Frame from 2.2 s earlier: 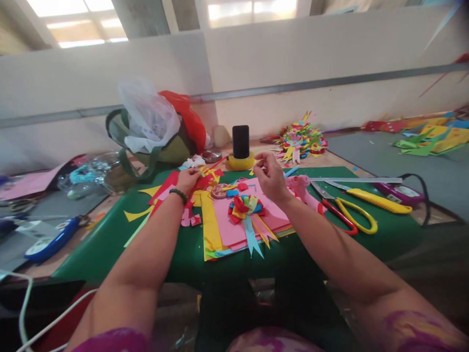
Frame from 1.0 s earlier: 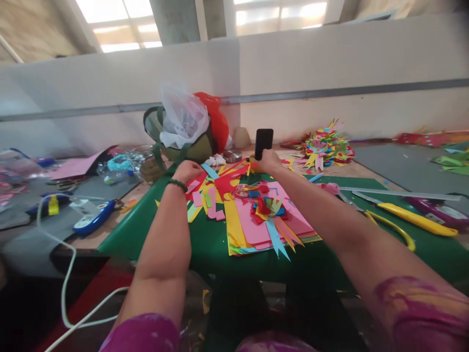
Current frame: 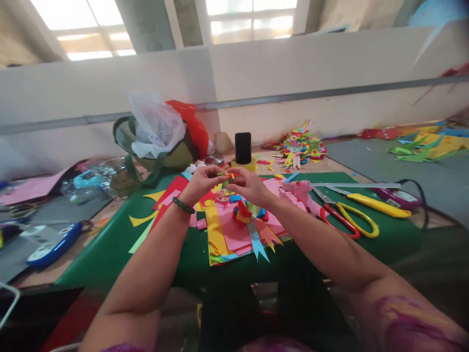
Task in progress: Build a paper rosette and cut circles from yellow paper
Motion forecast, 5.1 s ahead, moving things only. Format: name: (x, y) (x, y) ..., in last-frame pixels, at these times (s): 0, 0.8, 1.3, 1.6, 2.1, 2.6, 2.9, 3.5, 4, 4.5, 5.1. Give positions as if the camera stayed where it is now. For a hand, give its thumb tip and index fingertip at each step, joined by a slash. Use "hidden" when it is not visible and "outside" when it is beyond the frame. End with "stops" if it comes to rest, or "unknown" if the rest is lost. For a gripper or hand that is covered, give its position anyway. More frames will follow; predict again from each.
small green paper strip: (224, 176) (230, 171) (233, 180) (246, 184) (255, 199) (265, 222) (269, 221) (270, 222) (269, 221) (275, 208) (254, 187)
pink hot glue gun: (300, 190) (300, 190) (300, 190) (300, 190) (299, 189) (318, 207) (318, 211) (302, 218) (299, 214) (323, 184) (296, 192)
left hand: (229, 177)/(223, 179) (236, 171)/(229, 176) (239, 175)/(234, 179) (249, 190)/(244, 195) (259, 209)/(253, 206) (262, 219)/(263, 220) (267, 217)/(266, 214) (266, 221)/(265, 216) (267, 221)/(266, 216) (273, 208)/(272, 199) (256, 185)/(250, 185)
right hand: (227, 182)/(226, 173) (240, 180)/(237, 174) (237, 179)/(233, 179) (285, 193)/(287, 203) (296, 198)/(301, 201) (313, 218)/(325, 230) (313, 222)/(323, 234) (297, 229)/(307, 235) (295, 228)/(304, 234) (313, 196)/(320, 206) (301, 205)/(306, 212)

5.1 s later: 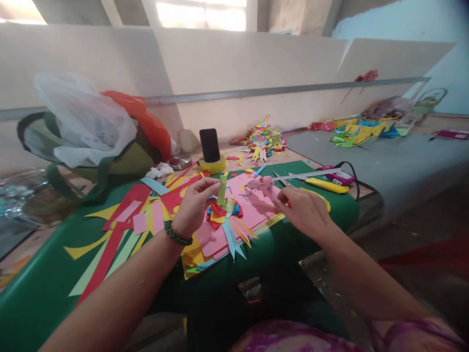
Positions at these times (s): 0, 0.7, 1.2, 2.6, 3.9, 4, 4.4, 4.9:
small green paper strip: (223, 188) (233, 193) (237, 193) (226, 227) (226, 223) (228, 218) (242, 216) (246, 262)
pink hot glue gun: (264, 186) (267, 184) (267, 184) (267, 184) (306, 165) (320, 166) (324, 212) (321, 215)
small yellow paper triangle: hidden hidden hidden hidden hidden hidden (259, 209) (254, 247)
left hand: (225, 185)/(219, 186) (237, 191)/(230, 193) (240, 194)/(233, 196) (222, 226)/(228, 227) (225, 225)/(224, 226) (226, 220)/(224, 221) (241, 222)/(235, 221) (240, 267)/(239, 263)
right hand: (269, 197)/(275, 203) (235, 197)/(235, 202) (237, 191)/(241, 197) (277, 186)/(277, 189) (297, 180)/(301, 192) (314, 177)/(312, 189) (324, 231)/(315, 238) (318, 234)/(305, 232)

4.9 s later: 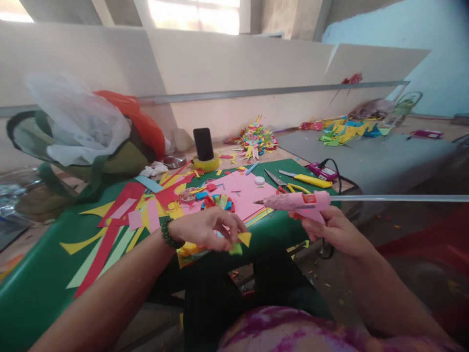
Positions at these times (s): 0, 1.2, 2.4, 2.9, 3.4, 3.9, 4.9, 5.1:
small green paper strip: (235, 248) (218, 217) (217, 214) (214, 192) (217, 189) (220, 193) (214, 217) (214, 215)
pink hot glue gun: (300, 204) (249, 206) (256, 183) stops
small yellow paper triangle: (245, 238) (302, 292) stops
left hand: (230, 253)/(229, 250) (207, 234)/(203, 235) (207, 234)/(204, 235) (213, 194)/(208, 195) (220, 193)/(214, 192) (224, 198)/(216, 199) (209, 218)/(206, 222) (212, 216)/(204, 221)
right hand: (297, 221)/(289, 222) (244, 218)/(257, 222) (253, 195)/(264, 201) (256, 189)/(266, 194) (230, 201)/(231, 198) (224, 200)/(223, 202) (217, 211)/(217, 215) (216, 209)/(220, 214)

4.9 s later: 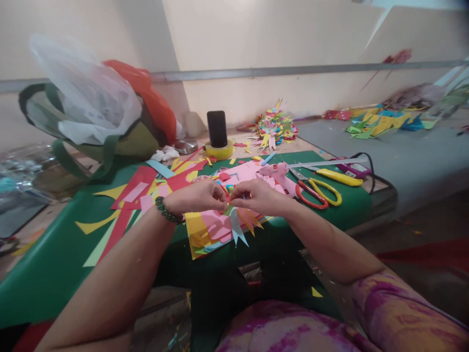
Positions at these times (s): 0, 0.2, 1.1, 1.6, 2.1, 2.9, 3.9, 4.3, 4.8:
multicolored paper rosette with ribbon tails: (230, 202) (230, 202) (233, 198) (231, 195) (227, 193) stops
left hand: (224, 209)/(220, 213) (227, 208)/(218, 212) (228, 208)/(216, 213) (223, 201)/(215, 205) (217, 194)/(226, 187) (225, 201)/(226, 186) (225, 204)/(230, 183) stops
right hand: (232, 202)/(231, 206) (232, 200)/(235, 206) (243, 201)/(233, 201) (242, 205)/(232, 205) (241, 203)/(231, 204) (233, 207)/(223, 204) (233, 207)/(225, 206) (243, 202)/(232, 201) (238, 201)/(235, 205)

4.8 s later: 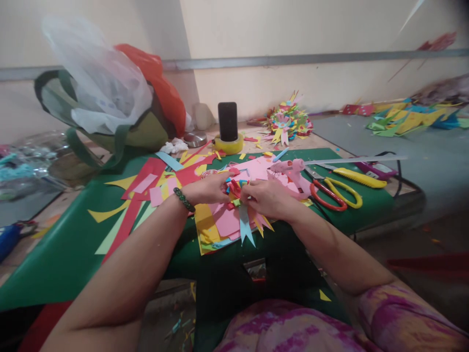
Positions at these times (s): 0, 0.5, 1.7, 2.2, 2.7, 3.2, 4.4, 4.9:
multicolored paper rosette with ribbon tails: (237, 191) (235, 191) (234, 190) (233, 190) (233, 191) (239, 196) (236, 171) (239, 169)
small green paper strip: (237, 201) (235, 203) (233, 203) (232, 202) (231, 204) (244, 193) (242, 169) (247, 167)
left hand: (230, 200)/(241, 179) (231, 201)/(241, 178) (228, 202)/(241, 176) (230, 204)/(242, 181) (228, 205)/(240, 177) (231, 179)/(227, 176) (237, 180)/(239, 168) (241, 177)/(240, 162)
right hand: (248, 198)/(244, 202) (250, 197)/(245, 202) (250, 200)/(244, 208) (247, 200)/(243, 208) (246, 197)/(242, 207) (250, 179)/(252, 177) (249, 178)/(249, 176) (240, 190)/(242, 190)

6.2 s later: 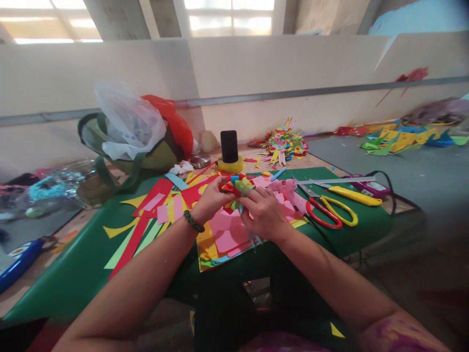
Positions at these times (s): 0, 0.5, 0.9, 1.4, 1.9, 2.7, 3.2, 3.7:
multicolored paper rosette with ribbon tails: (238, 188) (241, 189) (244, 191) (235, 185) (238, 200) (233, 201) (230, 203) (232, 206)
small green paper strip: (244, 186) (246, 187) (250, 191) (241, 181) (239, 197) (235, 196) stops
pink hot glue gun: (287, 189) (287, 189) (287, 189) (287, 189) (287, 189) (287, 189) (311, 185) (268, 214)
right hand: (244, 206)/(238, 204) (241, 201)/(247, 182) (243, 206)/(243, 186) (261, 181)/(260, 174) (246, 208)/(241, 185) (292, 195)/(302, 188) (291, 194)/(288, 192) (260, 226)/(258, 222)

